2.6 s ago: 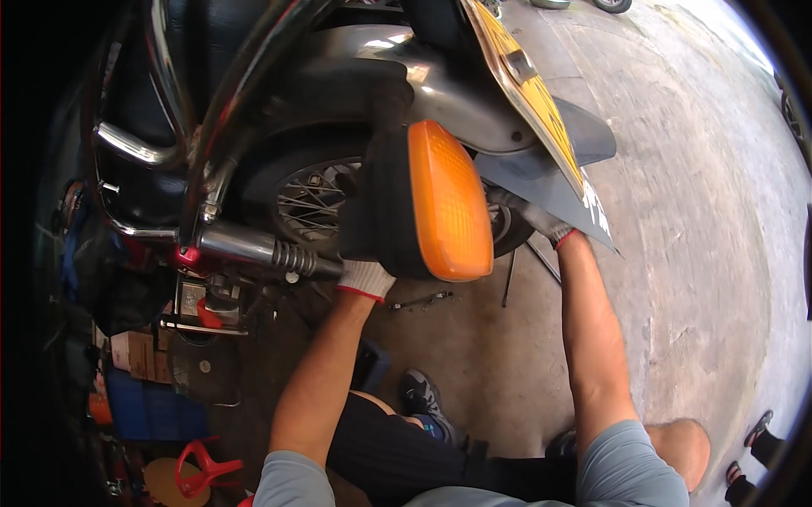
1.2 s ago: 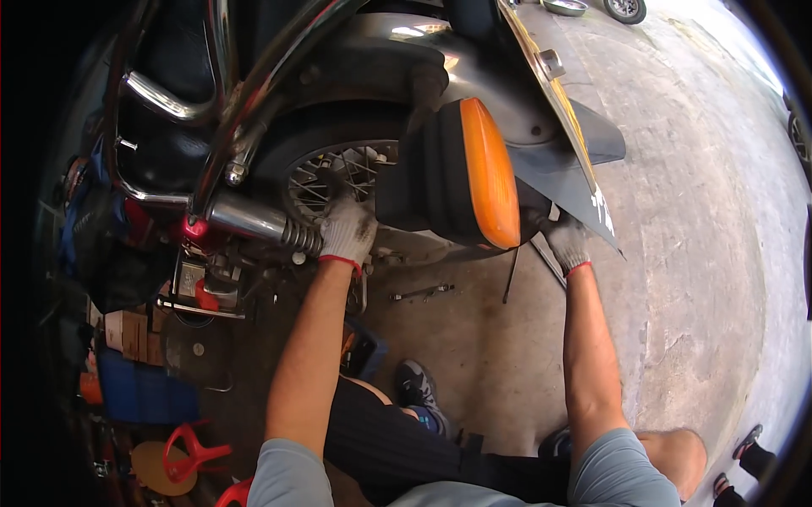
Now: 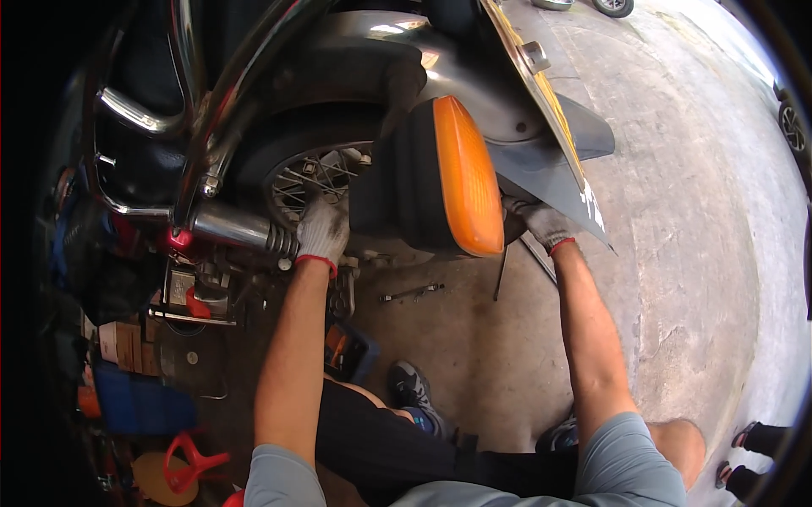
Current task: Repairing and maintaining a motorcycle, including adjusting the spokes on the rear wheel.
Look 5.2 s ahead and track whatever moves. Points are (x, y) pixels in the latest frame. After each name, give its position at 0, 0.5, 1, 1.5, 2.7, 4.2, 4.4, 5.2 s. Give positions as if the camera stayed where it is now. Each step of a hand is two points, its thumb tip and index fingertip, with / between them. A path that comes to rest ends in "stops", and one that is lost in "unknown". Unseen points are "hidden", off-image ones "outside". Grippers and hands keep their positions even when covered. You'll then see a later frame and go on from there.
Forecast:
long steel tire lever: (538, 260) (535, 261) (526, 249) hidden (533, 286) (537, 261) (535, 257) (527, 259)
long steel tire lever: hidden (560, 254) (547, 246) hidden (550, 301) (555, 368) (556, 368) (549, 325)
thin steel tire lever: (500, 274) (500, 274) hidden hidden (544, 314) (556, 362) (555, 362) (547, 327)
spoked motorcycle rear wheel: (378, 193) (369, 191) (362, 197) (358, 200) (367, 204) (380, 198) stops
left hand: (349, 193)/(322, 192) (345, 203)/(313, 181) (344, 213)/(317, 190) (350, 214)/(320, 192) (437, 231)/(407, 190) (480, 190)/(453, 180) (480, 189)/(463, 180) (504, 191)/(470, 172)
right hand: (506, 198)/(520, 180) (544, 281)/(552, 262) (514, 260)/(544, 242) (527, 263)/(527, 250) (530, 310)/(536, 303) (547, 279)/(543, 275) (548, 278)/(544, 274) (535, 281)/(531, 279)

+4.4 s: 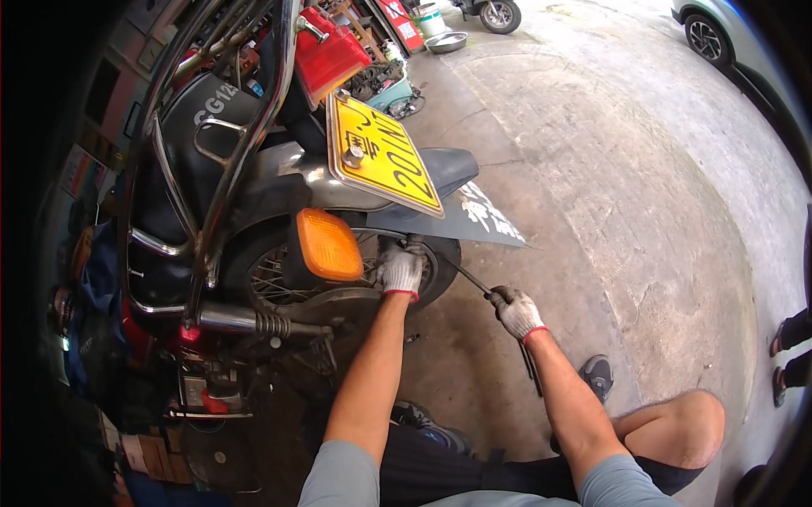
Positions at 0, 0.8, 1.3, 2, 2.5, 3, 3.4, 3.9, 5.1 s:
long steel tire lever: (473, 281) (474, 287) (486, 314) stops
long steel tire lever: (534, 368) (523, 336) (518, 321) (518, 324) (506, 293) (489, 297) (509, 287) (514, 281) (477, 321)
thin steel tire lever: (527, 361) (517, 337) (513, 326) (513, 328) (517, 339) (529, 357) (523, 342) (523, 341) (507, 328)
left hand: (414, 243)/(400, 241) (431, 238)/(404, 233) (433, 256)/(418, 249) (430, 256)/(421, 249) (424, 246)/(414, 246) (427, 247)/(419, 247) (426, 245)/(410, 251) (427, 243)/(414, 253) (434, 280)/(427, 269)
right hand: (495, 295)/(494, 293) (489, 302)/(488, 302) (534, 353)/(537, 347) (537, 349)/(538, 345) (518, 317)/(524, 313) (500, 304)/(502, 302) (501, 281)/(503, 281) (500, 276)/(500, 275) (519, 361)/(526, 353)

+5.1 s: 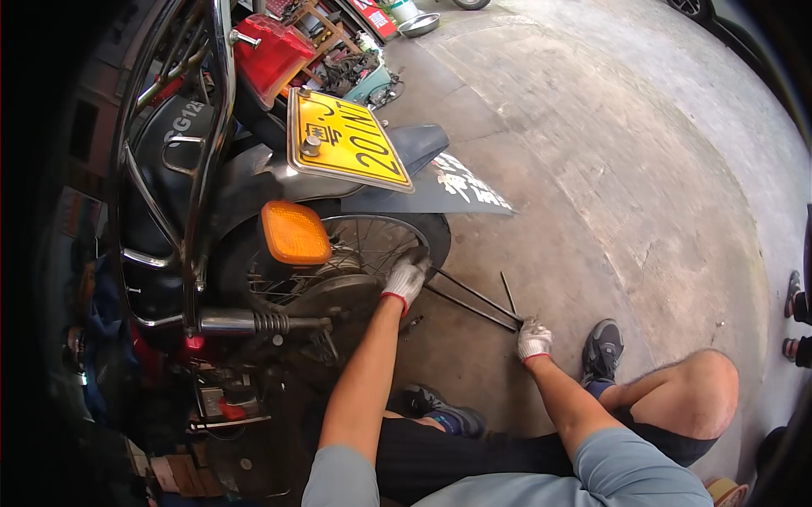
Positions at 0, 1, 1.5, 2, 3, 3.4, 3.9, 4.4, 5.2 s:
thin steel tire lever: (510, 299) (443, 305) (454, 309) (451, 294) (467, 252) (463, 265) (471, 262) (466, 256) (460, 266)
left hand: (427, 257)/(419, 248) (432, 322)/(432, 314) (437, 310)/(434, 306) (411, 284)/(407, 275) (422, 227)/(409, 229) (426, 230)/(412, 221) (291, 239)/(302, 233) (256, 237)/(278, 215) (264, 230)/(280, 225)
right hand: (525, 332)/(532, 323) (421, 358)/(424, 359) (464, 317)/(459, 313) (482, 305)/(483, 313) (490, 255)/(492, 256) (477, 277)/(476, 287) (480, 272)/(479, 278) (483, 270)/(482, 275) (470, 276)/(474, 284)

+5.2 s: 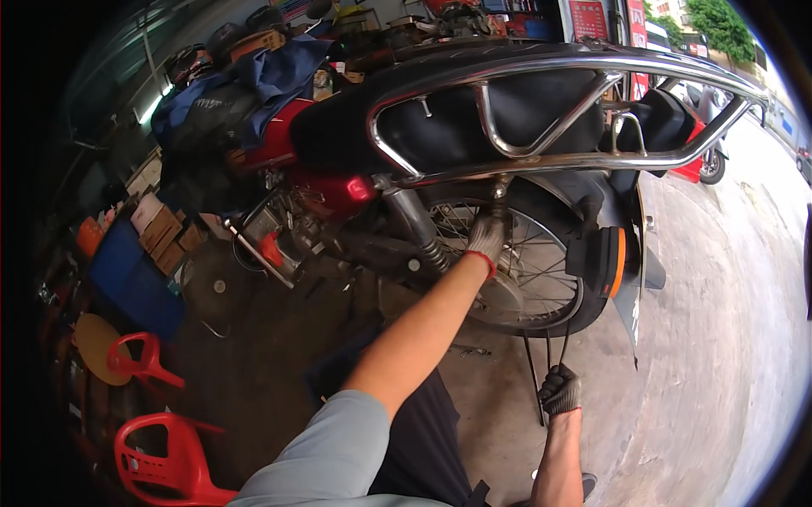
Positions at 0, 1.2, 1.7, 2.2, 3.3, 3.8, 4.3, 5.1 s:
thin steel tire lever: (563, 352) (577, 357) (569, 358) (566, 352) (561, 345) (534, 352) (558, 344) (554, 342)
left hand: (503, 192)/(500, 197) (417, 220)/(410, 207) (394, 222)/(391, 215) (397, 210)/(399, 203) (377, 286)/(380, 279) (417, 312)/(422, 308) (443, 300)/(448, 294) (474, 330)/(472, 328)
right hand: (561, 364)/(560, 372) (579, 373)/(573, 379) (564, 371)/(558, 377) (567, 367)/(566, 377) (561, 359)/(557, 367) (555, 362)/(548, 370) (559, 357)/(552, 364) (553, 354)/(546, 362)

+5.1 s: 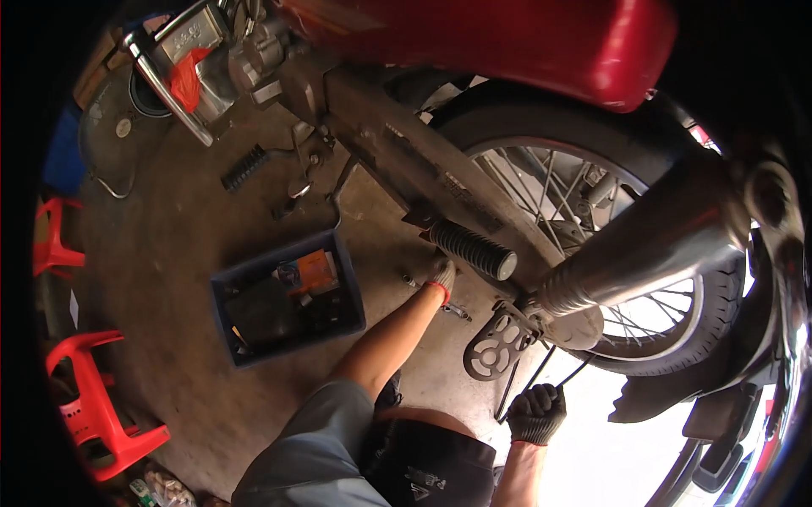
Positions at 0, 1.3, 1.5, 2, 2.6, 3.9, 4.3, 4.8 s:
long steel tire lever: (506, 389) (506, 389) (506, 389) (506, 389) (506, 389) (506, 389) (506, 389) (532, 367)
long steel tire lever: (533, 378) (533, 378) (533, 378) (533, 378) (539, 362) (543, 328) (565, 341) (580, 351)
thin steel tire lever: (572, 375) (568, 386) (564, 372) (570, 346) (593, 347) stops
left hand: (452, 259)/(449, 252) (540, 427)/(548, 392) (534, 403)/(544, 371) (535, 360)/(549, 338) (566, 340)/(599, 328) (572, 360)/(592, 328) (551, 355)/(590, 329) (556, 351)/(593, 334)
right hand: (562, 384)/(557, 398) (574, 364)/(546, 350) (568, 357)/(547, 347) (569, 361)/(541, 346) (532, 390)/(520, 389) (502, 335)/(496, 318) (498, 340)/(496, 316) (525, 384)/(523, 382)

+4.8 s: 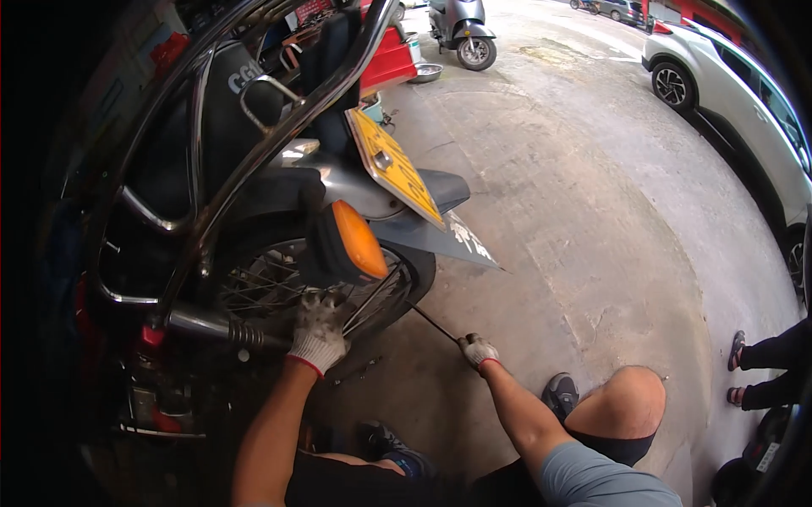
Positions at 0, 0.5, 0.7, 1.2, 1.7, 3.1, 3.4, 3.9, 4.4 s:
long steel tire lever: (443, 330) (434, 340) (426, 350) (389, 353) (371, 353) (438, 319) (463, 312) (456, 310) (457, 294)
long steel tire lever: (378, 309) (368, 310) (370, 309) (365, 308) (363, 309) (319, 291) (317, 292) hidden hidden
thin steel tire lever: (370, 298) (356, 303) (359, 303) (356, 304) (347, 298) (306, 273) (300, 284) hidden hidden
left hand: (344, 338)/(348, 303) (339, 329)/(342, 298) (338, 328)/(344, 300) (333, 327)/(345, 299) (321, 326)/(329, 300) (317, 307)/(304, 296) (317, 304)/(300, 284) (318, 305)/(310, 287) (315, 309)/(309, 301)
right hand: (460, 339)/(469, 337) (452, 356)/(455, 372) (437, 364)/(441, 379) (390, 362)/(388, 379) (375, 350)/(371, 367) (460, 343)/(466, 339) (484, 338)/(489, 335) (479, 327)/(484, 326) (482, 308)/(487, 306)

